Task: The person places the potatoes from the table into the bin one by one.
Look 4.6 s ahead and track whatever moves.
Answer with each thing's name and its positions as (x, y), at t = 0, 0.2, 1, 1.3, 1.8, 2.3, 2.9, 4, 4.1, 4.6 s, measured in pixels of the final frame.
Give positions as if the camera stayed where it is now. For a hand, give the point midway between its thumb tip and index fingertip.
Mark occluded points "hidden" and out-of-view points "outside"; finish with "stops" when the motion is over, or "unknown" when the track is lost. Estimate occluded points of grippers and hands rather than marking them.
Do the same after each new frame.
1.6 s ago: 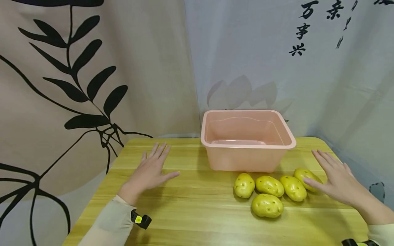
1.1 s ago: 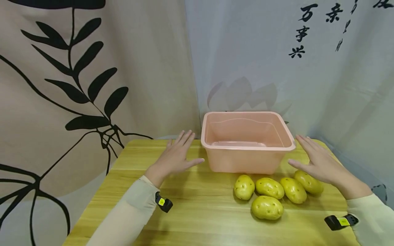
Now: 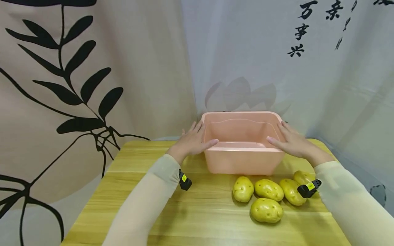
pink plastic bin: (244, 141) (243, 141) (238, 142) (234, 142) (227, 143) (218, 145) (209, 145) (194, 152) (193, 152) (191, 153)

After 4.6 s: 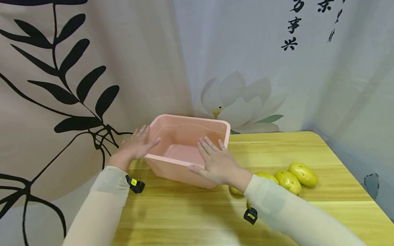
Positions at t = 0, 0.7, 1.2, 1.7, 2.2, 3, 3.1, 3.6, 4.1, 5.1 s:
pink plastic bin: (188, 149) (186, 150) (185, 151) (183, 153) (182, 154) (182, 153) (181, 153) (181, 155) (180, 156) (178, 158)
left hand: (150, 132) (149, 131) (149, 131) (147, 133) (156, 142) (165, 145) (164, 144) (160, 142) (158, 141) (150, 137)
right hand: (191, 154) (182, 164) (180, 167) (188, 160) (208, 139) (206, 130) (206, 130) (206, 133) (206, 138) (200, 150)

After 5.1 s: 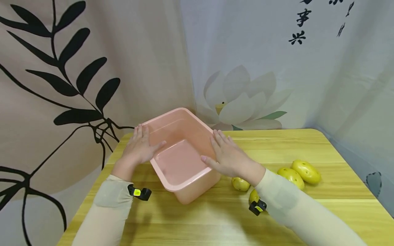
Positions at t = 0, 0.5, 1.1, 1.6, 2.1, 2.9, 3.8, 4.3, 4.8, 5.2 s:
pink plastic bin: (181, 154) (181, 158) (186, 163) (188, 164) (195, 167) (199, 173) (201, 178) stops
left hand: (152, 132) (148, 135) (152, 134) (158, 135) (166, 136) (174, 140) (173, 142) (173, 143) (177, 134) (178, 133)
right hand: (203, 146) (207, 156) (218, 165) (222, 171) (224, 163) (229, 156) (230, 161) stops

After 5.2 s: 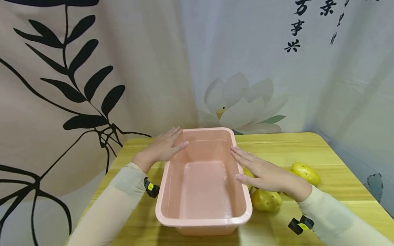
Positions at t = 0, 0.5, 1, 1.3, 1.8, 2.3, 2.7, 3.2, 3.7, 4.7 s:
right hand: (230, 164) (234, 161) (260, 157) (276, 155) (296, 157) (300, 161) (302, 165) (301, 168) stops

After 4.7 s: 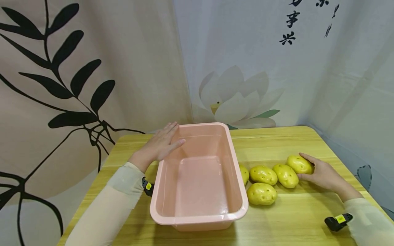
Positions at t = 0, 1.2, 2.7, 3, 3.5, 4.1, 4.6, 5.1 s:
yellow potato: (300, 165) (291, 157) (257, 144) (252, 141) (231, 138) (211, 139) (203, 140) (198, 137)
right hand: (294, 163) (285, 155) (251, 144) (244, 141) (223, 137) (204, 139) (197, 138) (192, 136)

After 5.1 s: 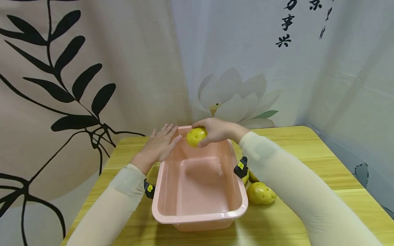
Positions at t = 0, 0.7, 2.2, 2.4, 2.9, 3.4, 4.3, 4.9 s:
yellow potato: (198, 137) (191, 144) (198, 159) (198, 159) (199, 161) (212, 169) stops
right hand: (192, 137) (185, 143) (194, 160) (194, 161) (196, 162) (194, 162) (190, 148) (199, 141)

